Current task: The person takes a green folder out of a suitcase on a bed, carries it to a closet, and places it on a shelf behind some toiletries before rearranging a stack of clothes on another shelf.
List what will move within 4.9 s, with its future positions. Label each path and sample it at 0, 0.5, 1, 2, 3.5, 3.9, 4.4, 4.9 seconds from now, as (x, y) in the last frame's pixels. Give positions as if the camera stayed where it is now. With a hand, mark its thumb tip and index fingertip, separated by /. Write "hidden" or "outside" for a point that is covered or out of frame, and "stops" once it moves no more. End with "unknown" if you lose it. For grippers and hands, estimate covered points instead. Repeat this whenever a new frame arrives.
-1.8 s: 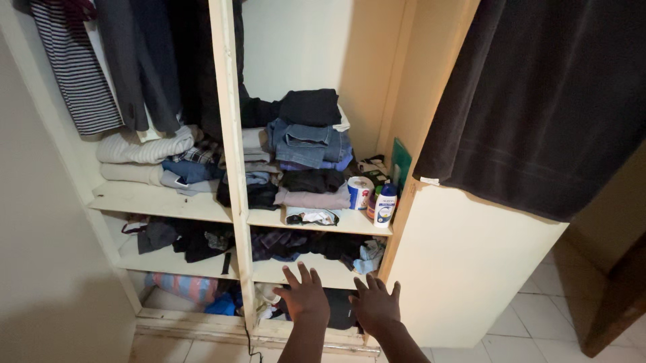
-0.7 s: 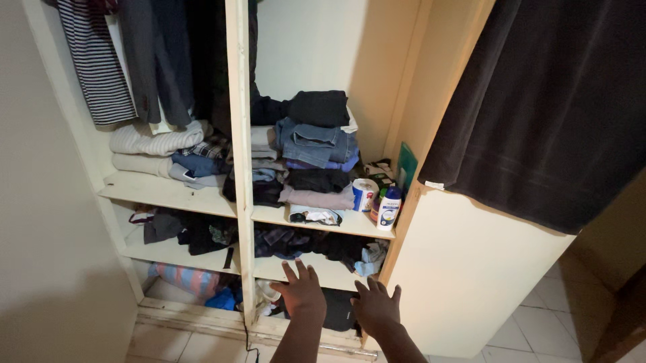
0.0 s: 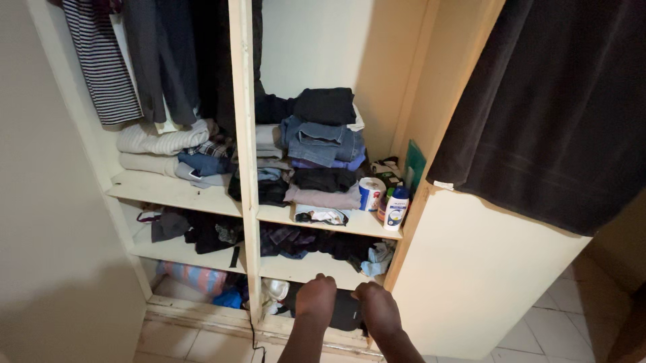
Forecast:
left hand: (326, 295)/(326, 290) (313, 277)/(312, 280) (295, 235)/(289, 211) (235, 231)/(228, 218) (205, 290)/(194, 283) (204, 272)/(196, 267) (228, 238)/(218, 238) (238, 222)/(234, 220)
right hand: (359, 296)/(357, 295) (335, 268)/(342, 280) (314, 246)/(317, 226) (254, 220)/(256, 217) (228, 271)/(222, 261) (228, 251)/(225, 240) (248, 225)/(251, 219) (264, 214)/(266, 207)

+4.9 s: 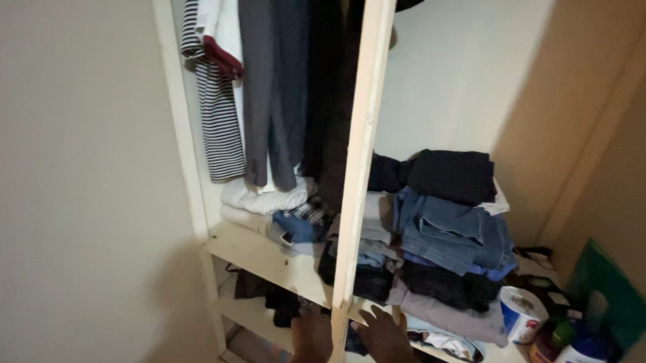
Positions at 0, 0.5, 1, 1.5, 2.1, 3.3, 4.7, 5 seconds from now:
left hand: (324, 332)/(318, 326) (332, 339)/(330, 335) (351, 345)/(347, 334) (364, 343)/(363, 335) (369, 348)/(369, 333) (449, 250)/(442, 227) (448, 244)/(443, 222) (453, 237)/(442, 227)
right hand: (357, 330)/(361, 315) (364, 338)/(375, 326) (385, 347)/(396, 335) (406, 351)/(405, 342) (411, 357)/(408, 345) (469, 237)/(473, 231) (454, 241)/(451, 229) (464, 233)/(465, 231)

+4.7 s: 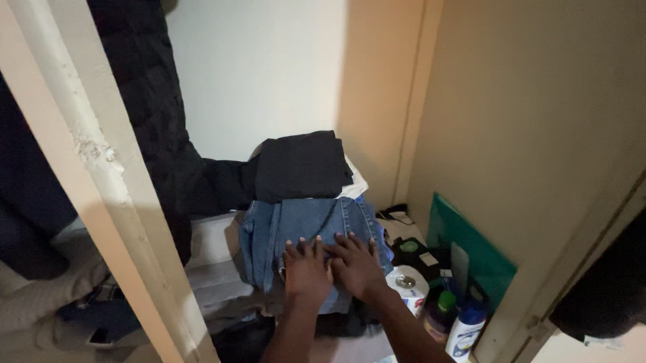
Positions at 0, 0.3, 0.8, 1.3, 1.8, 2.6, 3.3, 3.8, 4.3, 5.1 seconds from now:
left hand: (328, 263)/(315, 236) (331, 253)/(316, 243) (390, 223)/(381, 211) (395, 217)/(386, 202) (397, 217)/(383, 204) (393, 226)/(380, 220) (392, 226)/(379, 217) (393, 227)/(379, 216) stops
right hand: (334, 261)/(326, 243) (342, 250)/(342, 242) (398, 222)/(398, 216) (408, 233)/(404, 221) (401, 242)/(402, 230) (389, 237)/(390, 223) (385, 240)/(388, 228) (389, 238)/(393, 226) (388, 237)/(393, 226) (392, 211)/(400, 205)

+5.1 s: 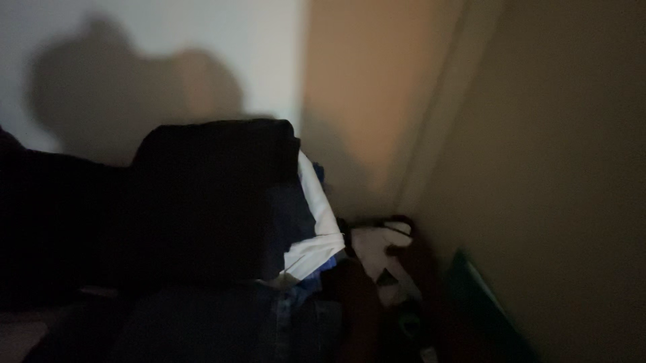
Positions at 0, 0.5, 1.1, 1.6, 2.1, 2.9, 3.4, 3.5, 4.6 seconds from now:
folded white Adidas clothes bundle: (380, 252) (382, 226) (404, 200) (376, 190) (198, 204) (199, 313) (181, 354) (180, 357) (166, 356)
left hand: (382, 289)/(361, 257) (386, 285)/(362, 252) (398, 243)/(351, 208) (358, 188)/(331, 155) (95, 155)/(90, 149) (177, 225)/(170, 244) (184, 325)/(179, 283) (184, 332)/(173, 291) outside/(357, 348)
right hand: (383, 256)/(396, 241) (398, 200)/(400, 195) (441, 166)/(428, 162) (436, 118)/(412, 120) (218, 146)/(212, 151) (243, 252)/(247, 242) (173, 347)/(200, 311) (183, 343)/(206, 300) outside/(402, 337)

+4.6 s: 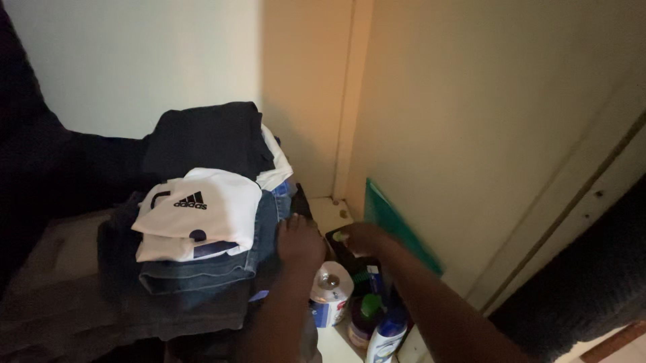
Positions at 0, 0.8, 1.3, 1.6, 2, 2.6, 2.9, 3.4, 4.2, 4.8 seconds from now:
left hand: (320, 236)/(310, 224) (304, 220)/(298, 208) (303, 221)/(297, 210) (302, 221)/(296, 212) (303, 222)/(297, 210) (300, 222)/(296, 214) (300, 222)/(296, 213) (300, 222)/(297, 213) (299, 224)/(296, 215) (299, 229)/(296, 220)
right hand: (350, 244)/(344, 234) (333, 293)/(323, 263) (331, 306)/(317, 262) (334, 312)/(312, 268) (330, 315)/(311, 278) (343, 264)/(338, 243) (330, 270)/(328, 246) (320, 310)/(313, 276) (324, 297)/(323, 276) (337, 314)/(326, 264)

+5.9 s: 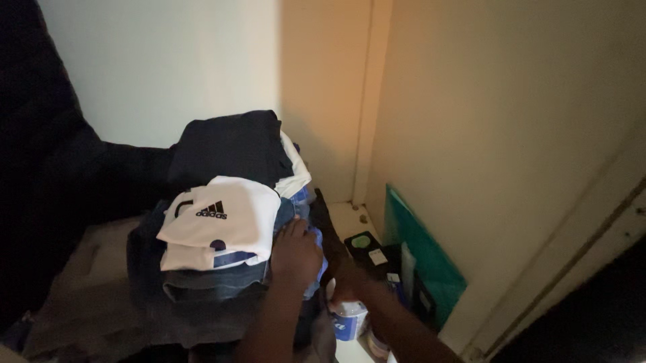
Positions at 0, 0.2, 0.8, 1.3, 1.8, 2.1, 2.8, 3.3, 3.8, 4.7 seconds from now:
left hand: (315, 244)/(310, 236) (321, 243)/(311, 232) (252, 214)/(238, 195) (225, 228)/(214, 204) (225, 231)/(216, 205) (226, 234)/(216, 207) (224, 262)/(206, 228) (224, 308)/(195, 244) (211, 279)/(208, 238) (205, 286)/(211, 237)
right hand: (329, 299)/(323, 270) (333, 271)/(330, 256) (257, 217)/(262, 198) (227, 222)/(234, 202) (227, 224)/(235, 203) (226, 232)/(236, 208) (224, 265)/(232, 227) (216, 285)/(232, 239) (235, 336)/(225, 244) (244, 290)/(230, 238)

